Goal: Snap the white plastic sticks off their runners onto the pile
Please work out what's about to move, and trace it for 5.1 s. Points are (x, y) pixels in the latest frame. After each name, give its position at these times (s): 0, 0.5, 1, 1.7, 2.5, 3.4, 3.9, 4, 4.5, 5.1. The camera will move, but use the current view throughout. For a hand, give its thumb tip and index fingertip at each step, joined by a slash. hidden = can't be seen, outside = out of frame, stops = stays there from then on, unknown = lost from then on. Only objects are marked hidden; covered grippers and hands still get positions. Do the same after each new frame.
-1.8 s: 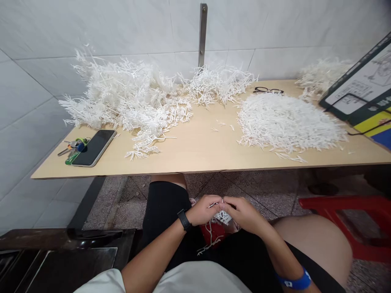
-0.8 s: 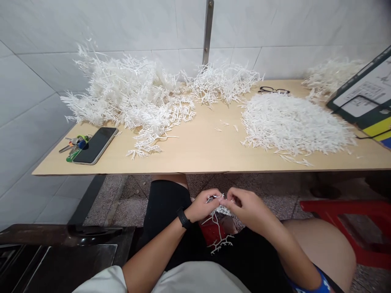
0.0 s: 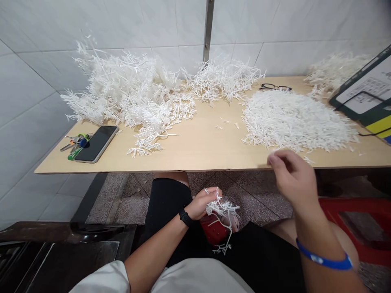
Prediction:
white branched plastic runner: (221, 212) (219, 212) (219, 222) (223, 214) (222, 214) (222, 209) (216, 211) (216, 210) (214, 209) (218, 206)
left hand: (220, 193)/(217, 201) (222, 191)/(219, 197) (230, 210)/(223, 211) (226, 205)/(221, 202) (230, 210)/(227, 210) (219, 189)/(216, 194) (221, 192)/(217, 199) (220, 192)/(216, 199) (210, 183)/(207, 189) (217, 187)/(216, 190)
right hand: (267, 160)/(267, 164) (220, 200)/(222, 207) (246, 189)/(249, 204) (229, 200)/(236, 211) (230, 203)/(238, 216) (266, 153)/(267, 147) (217, 203)/(217, 210) (217, 205)/(219, 217) (248, 202)/(246, 219) (238, 181)/(237, 181)

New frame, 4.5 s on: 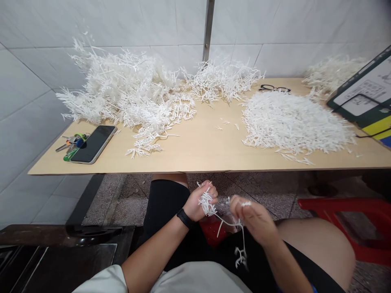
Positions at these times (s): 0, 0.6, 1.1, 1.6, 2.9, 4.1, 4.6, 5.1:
white branched plastic runner: (215, 210) (219, 206) (214, 205) (217, 210) (213, 195) (220, 206) (220, 209) (218, 214)
left hand: (211, 184)/(207, 190) (218, 188)/(216, 191) (217, 186)/(213, 193) (208, 181)/(206, 188) (210, 181)/(214, 185) (220, 190)/(223, 196) (228, 200)/(222, 207) (228, 202)/(219, 210)
right hand: (250, 204)/(248, 220) (239, 182)/(239, 182) (218, 200)/(218, 210) (266, 172)/(255, 180) (215, 204)/(216, 200) (224, 202)/(222, 206) (229, 199)/(227, 210) (228, 206)/(230, 218)

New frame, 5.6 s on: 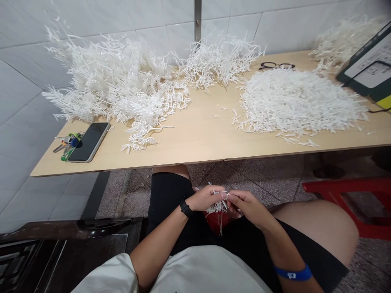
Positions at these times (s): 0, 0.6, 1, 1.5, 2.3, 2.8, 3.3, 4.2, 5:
white branched plastic runner: (218, 206) (215, 198) (219, 197) (218, 195) (215, 202) (216, 201) (216, 206) (215, 199) (217, 200)
left hand: (229, 195)/(222, 203) (213, 178)/(208, 188) (218, 179)/(216, 186) (223, 181)/(216, 191) (224, 184)/(216, 193) (224, 184)/(216, 193) (226, 185)/(218, 196) (221, 179)/(214, 188) (224, 182)/(221, 189)
right hand: (227, 195)/(230, 208) (245, 187)/(242, 200) (262, 111)/(261, 89) (214, 194)/(221, 194) (221, 193)/(226, 205) (222, 192)/(222, 201) (225, 190)/(228, 202) (253, 150)/(248, 140) (218, 194)/(221, 205)

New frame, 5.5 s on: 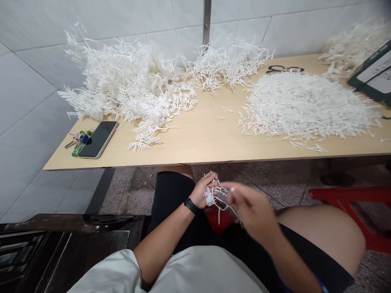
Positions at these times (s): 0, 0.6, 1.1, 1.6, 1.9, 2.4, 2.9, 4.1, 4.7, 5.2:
white branched plastic runner: (216, 196) (220, 191) (219, 193) (216, 198) (220, 191) (221, 192) (221, 189) (219, 190) (218, 199) (220, 203)
left hand: (215, 173)/(215, 179) (210, 170)/(218, 174) (211, 169)/(228, 175) (207, 168)/(224, 175) (214, 172)/(223, 174) (227, 183)/(226, 177) (225, 182)/(223, 180) (220, 178)/(219, 183) (226, 186)/(221, 193) (212, 171)/(210, 181)
right hand: (232, 193)/(221, 193) (239, 182)/(230, 179) (219, 196)/(214, 189) (220, 196)/(219, 196) (227, 187)/(226, 189) (226, 187)/(228, 185) (230, 185)/(228, 175) (215, 193)/(213, 191) (225, 194)/(227, 205) (238, 192)/(239, 207)

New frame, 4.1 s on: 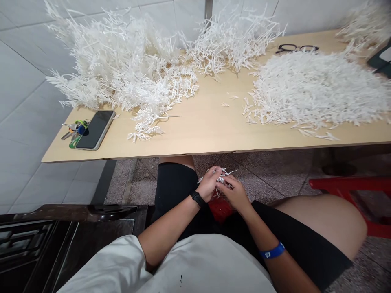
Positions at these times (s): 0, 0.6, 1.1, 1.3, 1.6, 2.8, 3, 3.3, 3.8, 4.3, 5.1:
white branched plastic runner: (222, 180) (221, 189) (223, 193) (223, 185) (224, 183) (219, 175) (218, 175) (216, 179) (221, 181) (231, 180) (227, 181)
small bunch of white plastic sticks: hidden hidden (239, 184) (283, 130) (273, 114) hidden hidden hidden hidden hidden hidden
left hand: (223, 169)/(222, 173) (230, 176)/(225, 183) (216, 161)/(213, 171) (221, 165)/(217, 172) (222, 165)/(217, 171) (216, 163)/(216, 170) (218, 164)/(216, 171) (213, 165)/(212, 169) (219, 167)/(221, 167) (221, 167)/(227, 170) (224, 174)/(219, 177)
right hand: (218, 183)/(216, 182) (228, 184)/(230, 195) (244, 182)/(244, 197) (277, 136)/(265, 142) (276, 110)/(271, 115) (217, 184)/(219, 194) (216, 185)/(221, 196) (215, 196)/(223, 207) (228, 189)/(231, 198) (240, 183)/(242, 194) (222, 191)/(223, 201)

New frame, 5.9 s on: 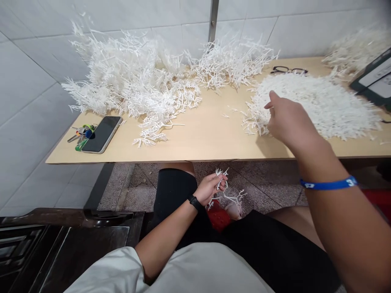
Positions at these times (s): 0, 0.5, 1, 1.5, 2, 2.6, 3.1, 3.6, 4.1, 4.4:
white branched plastic runner: (225, 189) (226, 190) (228, 198) (226, 184) (222, 182) (237, 180) (239, 206) (191, 159) (191, 179) (193, 184)
left hand: (223, 175)/(226, 180) (231, 186)/(231, 196) (233, 192)/(228, 205) (224, 176)/(216, 184) (233, 187)/(234, 186) (236, 193)/(235, 198) (234, 194)/(215, 201) (197, 161)/(202, 175) (204, 174)/(201, 183) (191, 167)/(199, 182)
right hand: (272, 111)/(263, 105) (233, 187)/(222, 174) (230, 194)/(231, 197) (239, 189)/(236, 193) (236, 189)/(233, 190) (241, 199)/(251, 213) (247, 218)/(256, 233) (275, 115)/(268, 107) (205, 182)/(196, 182) (212, 156)/(205, 163)

